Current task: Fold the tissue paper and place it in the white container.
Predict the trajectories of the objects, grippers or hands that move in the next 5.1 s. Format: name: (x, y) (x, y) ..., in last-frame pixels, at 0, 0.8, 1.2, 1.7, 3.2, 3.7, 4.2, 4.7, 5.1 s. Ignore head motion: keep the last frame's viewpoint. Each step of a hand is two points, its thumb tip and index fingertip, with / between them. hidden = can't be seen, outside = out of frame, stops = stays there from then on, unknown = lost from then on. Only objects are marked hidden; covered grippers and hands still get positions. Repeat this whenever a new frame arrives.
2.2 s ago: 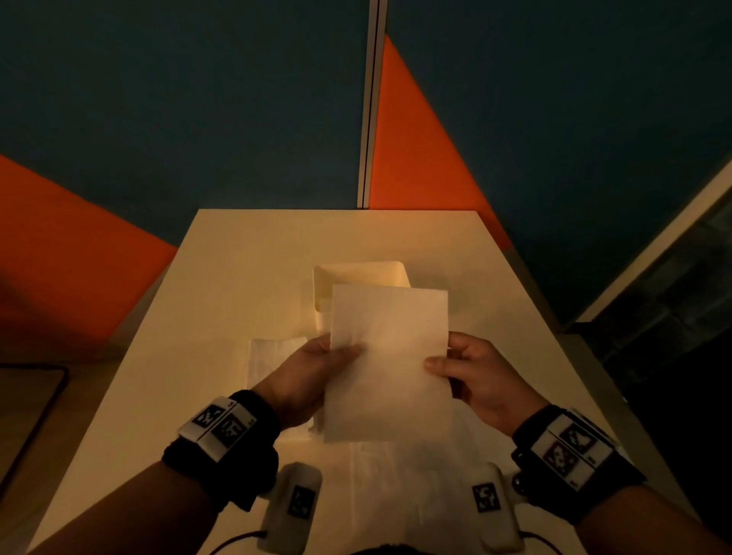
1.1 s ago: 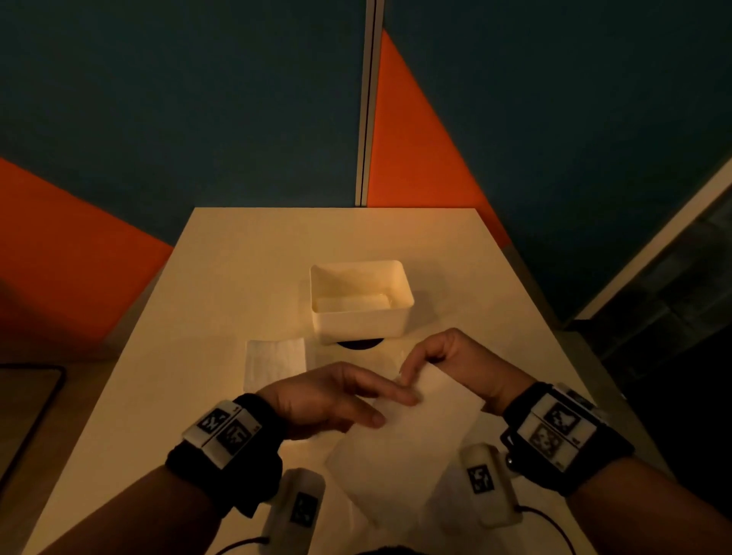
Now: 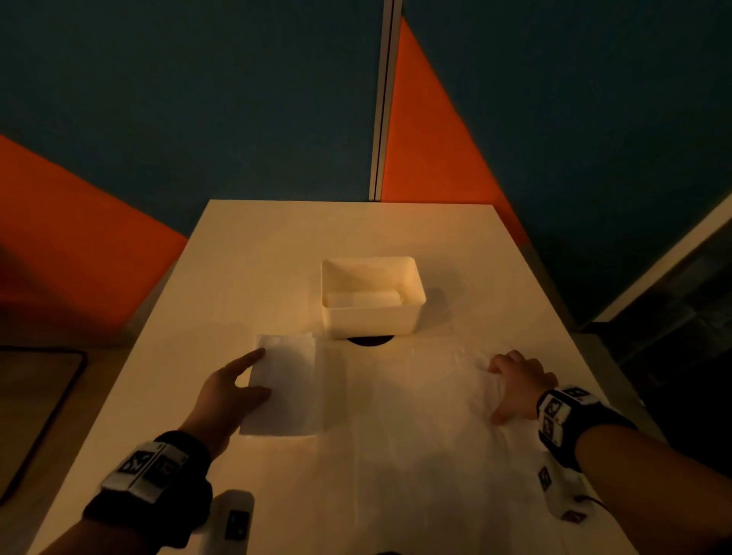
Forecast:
white tissue sheet: (515, 412) (495, 380) (447, 361) (401, 369) (288, 388) (287, 386) (280, 380) stops
white tissue sheet: hidden hidden hidden hidden (504, 412) (503, 409) (471, 388) (400, 359) (391, 355)
left hand: (267, 390)/(262, 349) (281, 380)/(261, 348) (372, 347)/(381, 354) (379, 347)/(387, 338) (277, 394)/(277, 364) (279, 393)/(276, 361) (281, 396)/(273, 360) (377, 377)/(376, 327) (366, 329)/(380, 336)
right hand: (487, 419)/(489, 372) (496, 367)/(489, 355) (466, 323)/(461, 303) (438, 358)/(430, 332) (509, 428)/(533, 410) (510, 420)/(525, 418) (488, 355)/(486, 350) (427, 338)/(421, 320) (424, 358)/(416, 333)

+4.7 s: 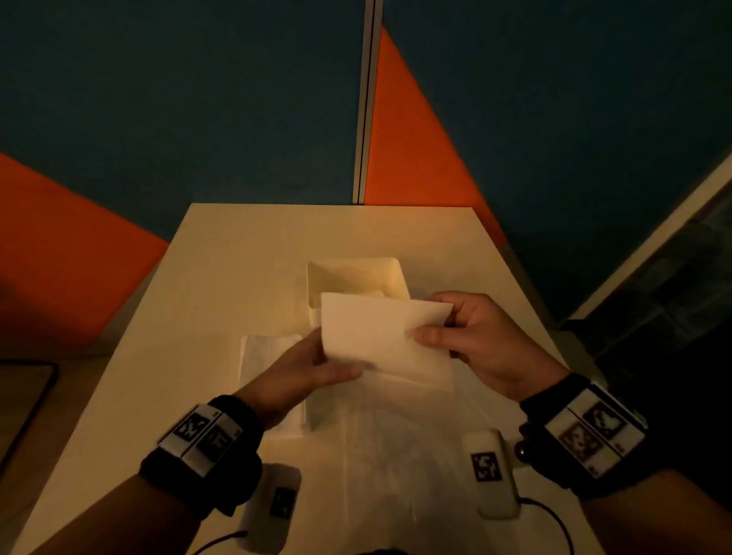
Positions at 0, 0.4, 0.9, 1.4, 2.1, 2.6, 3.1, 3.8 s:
white tissue sheet: (387, 349) (378, 347) (412, 394) (356, 400) (280, 382) (278, 380) (275, 373) (275, 373)
white tissue sheet: hidden hidden hidden hidden (499, 407) (499, 403) (508, 410) (440, 358)
left hand: (365, 371)/(362, 324) (353, 326)/(366, 332) (345, 398)/(378, 371) (343, 394)/(365, 375) (267, 391)/(264, 356) (265, 390)/(260, 356) (271, 390)/(261, 357) (363, 384)/(342, 315)
right hand: (412, 333)/(406, 315) (410, 352)/(402, 329) (428, 363)/(426, 368) (430, 355)/(421, 337) (500, 420)/(524, 399) (504, 418)/(530, 409) (519, 398)/(526, 407) (436, 331)/(436, 327)

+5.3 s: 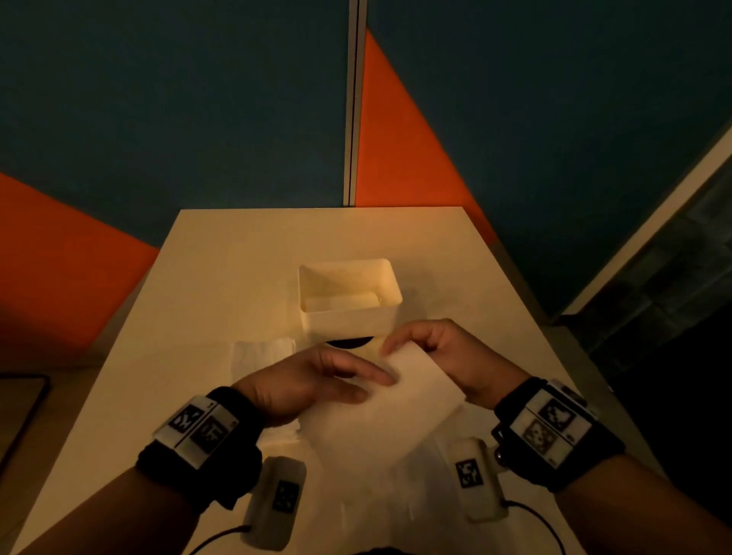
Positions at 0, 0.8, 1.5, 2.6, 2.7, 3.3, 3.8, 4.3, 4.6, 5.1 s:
white tissue sheet: (383, 412) (265, 389) (260, 379) (260, 379) (260, 379) (260, 379) hidden hidden hidden hidden
white tissue sheet: hidden (458, 430) (436, 404) (374, 345) (381, 357) (388, 412) (277, 377) (262, 388) (255, 387) (255, 387)
left hand: (368, 396)/(391, 378) (258, 394)/(256, 364) (295, 368)/(287, 331) (351, 331)/(360, 336) (352, 338)/(361, 335) (377, 375)/(400, 375) (274, 372)/(276, 346) (256, 392)/(253, 363) (259, 392)/(257, 363) (259, 399)/(258, 367)
right hand: (393, 363)/(382, 354) (452, 425)/(478, 408) (449, 374)/(445, 375) (415, 343)/(405, 321) (421, 343)/(410, 324) (404, 357)/(406, 366) (485, 390)/(483, 378) (469, 415)/(507, 406) (469, 417)/(495, 423) (474, 412)/(493, 417)

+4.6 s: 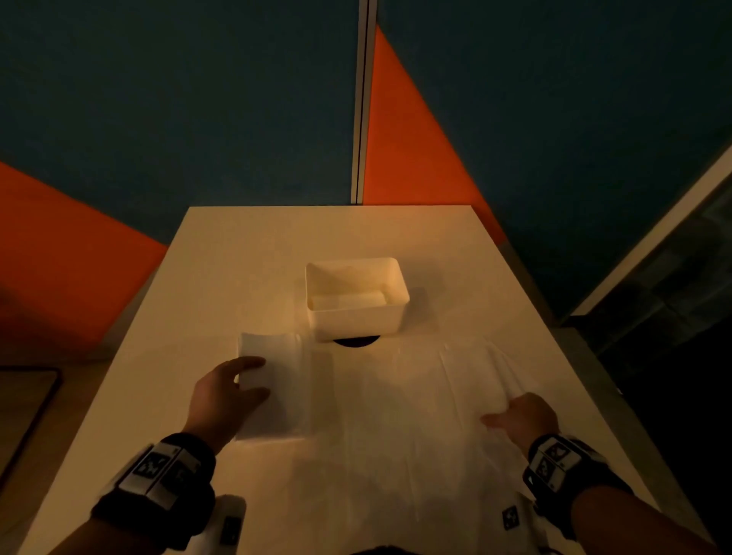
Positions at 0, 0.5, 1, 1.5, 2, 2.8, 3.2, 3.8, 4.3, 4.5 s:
white tissue sheet: (480, 400) (481, 400) (444, 367) (384, 373) (381, 380) (407, 425) (332, 377) (272, 388) (264, 381) (264, 381)
left hand: (266, 389)/(264, 360) (266, 396)/(265, 365) (301, 360)/(298, 323) (361, 377)/(368, 341) (357, 350)/(340, 278) (378, 363)/(403, 364) (320, 361)/(332, 341) (258, 394)/(255, 362) stops
right hand: (476, 418)/(502, 424) (481, 413)/(501, 418) (450, 346)/(446, 343) (427, 318)/(420, 306) (421, 360)/(409, 338) (417, 361)/(422, 372) (484, 348)/(477, 335) (502, 418)/(537, 411) (505, 413)/(534, 416) (522, 405)/(532, 406)

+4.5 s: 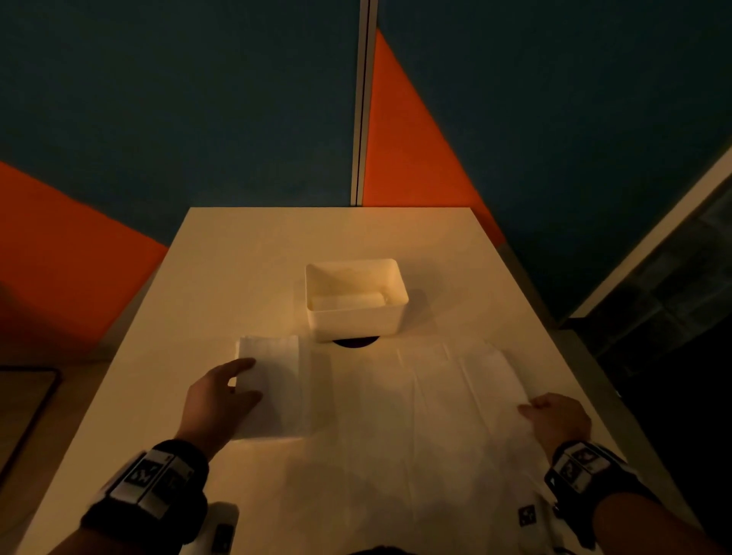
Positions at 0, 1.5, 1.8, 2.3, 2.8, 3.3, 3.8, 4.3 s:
white tissue sheet: (503, 406) (376, 358) (397, 394) (387, 440) (294, 372) (274, 381) (272, 383) (263, 376)
white tissue sheet: hidden hidden hidden hidden hidden (477, 423) (478, 417) (483, 382)
left hand: (258, 392)/(253, 359) (355, 337)/(364, 342) (354, 359)/(361, 355) (375, 399)/(390, 399) (285, 361)/(292, 342) (263, 378)/(268, 353) (259, 383)/(264, 355) (265, 369)/(248, 340)
right hand: (520, 406)/(530, 407) (412, 359)/(404, 337) (428, 360)/(421, 354) (392, 383)/(393, 392) (479, 393)/(483, 378) (455, 440)/(462, 405) (475, 430)/(470, 408) (486, 387)/(492, 399)

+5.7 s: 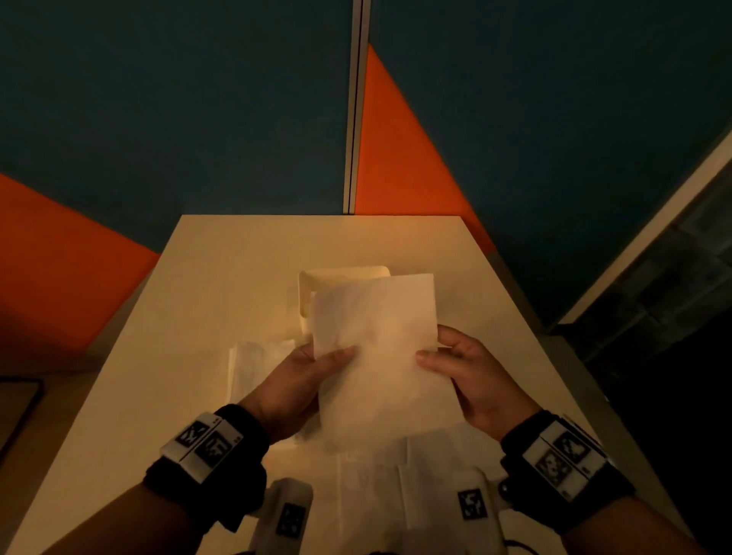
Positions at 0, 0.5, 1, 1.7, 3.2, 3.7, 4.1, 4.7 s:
white tissue sheet: (382, 362) (397, 403) (324, 380) (265, 392) (259, 376) (259, 376) (259, 376) hidden
white tissue sheet: (434, 451) (434, 451) (434, 451) (436, 443) (381, 353) (395, 435) (366, 402) (273, 390)
left hand: (351, 348)/(367, 342) (344, 365)/(371, 366) (309, 371)/(323, 352) (251, 397)/(253, 372) (352, 335)/(357, 341) (367, 398)/(385, 390) (359, 390)/(371, 372) (269, 388)/(273, 369)
right hand: (416, 356)/(402, 334) (418, 354)/(423, 363) (458, 368)/(453, 363) (432, 432)/(454, 424) (413, 359)/(405, 338) (402, 382)/(405, 396) (405, 358)/(394, 336) (458, 434)/(440, 382)

